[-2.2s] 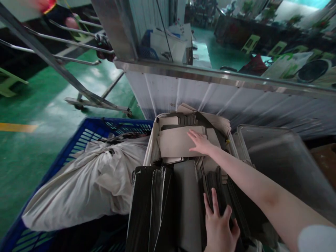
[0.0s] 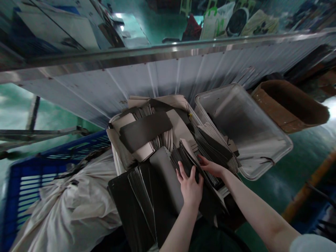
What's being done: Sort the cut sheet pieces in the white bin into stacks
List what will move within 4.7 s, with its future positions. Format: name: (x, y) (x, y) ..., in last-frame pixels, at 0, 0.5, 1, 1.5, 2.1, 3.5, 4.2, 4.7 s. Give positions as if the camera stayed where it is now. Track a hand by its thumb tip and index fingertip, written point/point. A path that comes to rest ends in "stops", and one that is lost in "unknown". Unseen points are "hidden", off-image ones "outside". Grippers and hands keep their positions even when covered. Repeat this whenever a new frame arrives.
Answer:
beige sheet pieces: (198, 165) (209, 166) (211, 164) (209, 160) (233, 156) hidden hidden hidden
dark gray rectangular sheet: (146, 131) (146, 131) (146, 131) (146, 131) (146, 131) (146, 131) (144, 129) (141, 119)
left hand: (198, 176)/(196, 166) (204, 174)/(202, 163) (204, 174)/(201, 163) (203, 174)/(200, 160) (205, 173)/(202, 165) (202, 177)/(196, 167) stops
right hand: (200, 168)/(196, 158) (210, 161)/(207, 159) (213, 157)/(212, 158) (219, 159)/(209, 161) (244, 153)/(240, 152) (191, 136)/(188, 134) (148, 134)/(143, 132) (141, 120)/(141, 121)

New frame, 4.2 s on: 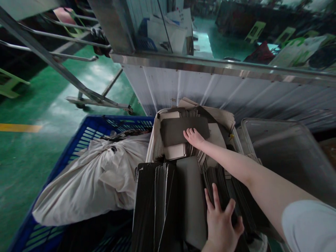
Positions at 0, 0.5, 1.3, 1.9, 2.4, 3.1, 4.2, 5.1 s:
dark gray rectangular sheet: (184, 130) (187, 120) (249, 192) hidden hidden hidden hidden hidden
thick stack of dark sheets: (223, 196) (223, 196) (226, 208) (236, 211) (233, 208) (239, 206) (236, 203) (235, 203)
left hand: (239, 219)/(234, 202) (239, 218)/(234, 202) (239, 215)/(236, 199) (235, 213)/(223, 192) (238, 217)/(218, 192) unknown
right hand: (189, 137)/(184, 133) (189, 122)/(188, 123) (252, 204)/(240, 202) (257, 203)/(238, 200) (256, 216)/(246, 198) (250, 229)/(246, 205) (243, 229)/(245, 202) (243, 229)/(245, 203)

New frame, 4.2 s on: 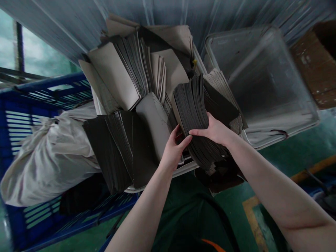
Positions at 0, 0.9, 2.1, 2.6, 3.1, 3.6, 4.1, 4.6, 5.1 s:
thick stack of dark sheets: (197, 123) (195, 123) (194, 121) (192, 121) (191, 120) stops
left hand: (189, 137)/(181, 124) (182, 140)/(173, 125) (192, 139)/(188, 140) (188, 140)/(183, 136) (197, 137)/(191, 139) (194, 138)/(190, 140) (194, 138)/(190, 140) (198, 136)/(193, 138) (201, 136)/(191, 138)
right hand: (194, 133)/(199, 114) (193, 132)/(199, 114) (194, 132)/(199, 114) (193, 132)/(198, 114) (194, 130)/(199, 115) (195, 130)/(200, 115) (195, 130)/(199, 115) (195, 126)/(199, 115) (198, 122)/(199, 114)

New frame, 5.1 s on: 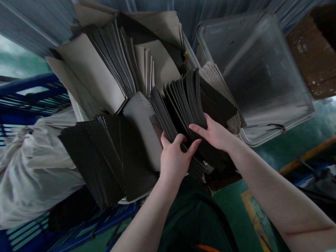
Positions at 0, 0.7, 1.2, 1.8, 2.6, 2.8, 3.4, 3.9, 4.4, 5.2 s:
left hand: (197, 143)/(186, 143) (193, 143)/(186, 143) (192, 144)/(185, 143) (191, 143)/(186, 144) (201, 139)/(190, 136) (202, 140)/(189, 136) (199, 138)/(190, 136) (196, 140)/(189, 135) (200, 137)/(193, 130) (199, 135)/(192, 132)
right hand: (193, 126)/(194, 116) (193, 126)/(194, 115) (193, 128)/(194, 115) (194, 127)/(196, 115) (198, 121)/(195, 114) (198, 120)/(195, 114) (198, 120)/(196, 113) (198, 120)/(196, 113) (199, 119)/(196, 112) (202, 117)/(196, 111)

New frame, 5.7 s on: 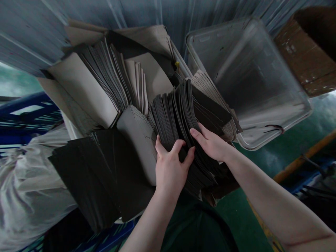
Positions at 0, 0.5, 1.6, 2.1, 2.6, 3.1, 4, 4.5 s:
left hand: (192, 149)/(185, 145) (189, 150)/(182, 147) (192, 149)/(188, 138) (194, 147)/(189, 136) (199, 148)/(187, 138) (197, 148)/(187, 138) (192, 149)/(193, 135) (198, 147)/(191, 135)

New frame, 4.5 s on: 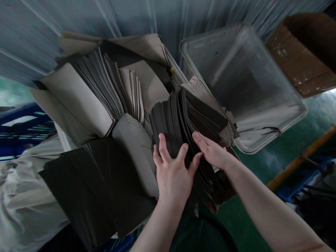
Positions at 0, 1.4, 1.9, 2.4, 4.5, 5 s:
thick stack of dark sheets: (178, 139) (177, 140) (172, 143) (171, 151) (190, 161) (228, 212)
left hand: (195, 157)/(187, 145) (191, 157)/(184, 146) (186, 159)/(184, 139) (185, 162)/(157, 141) (178, 183)/(190, 169) outside/(178, 244)
right hand: (195, 135)/(189, 130) (196, 140)/(189, 129) (204, 136)/(207, 115) (166, 142)/(176, 129) (186, 152)/(192, 140) (238, 213)/(216, 187)

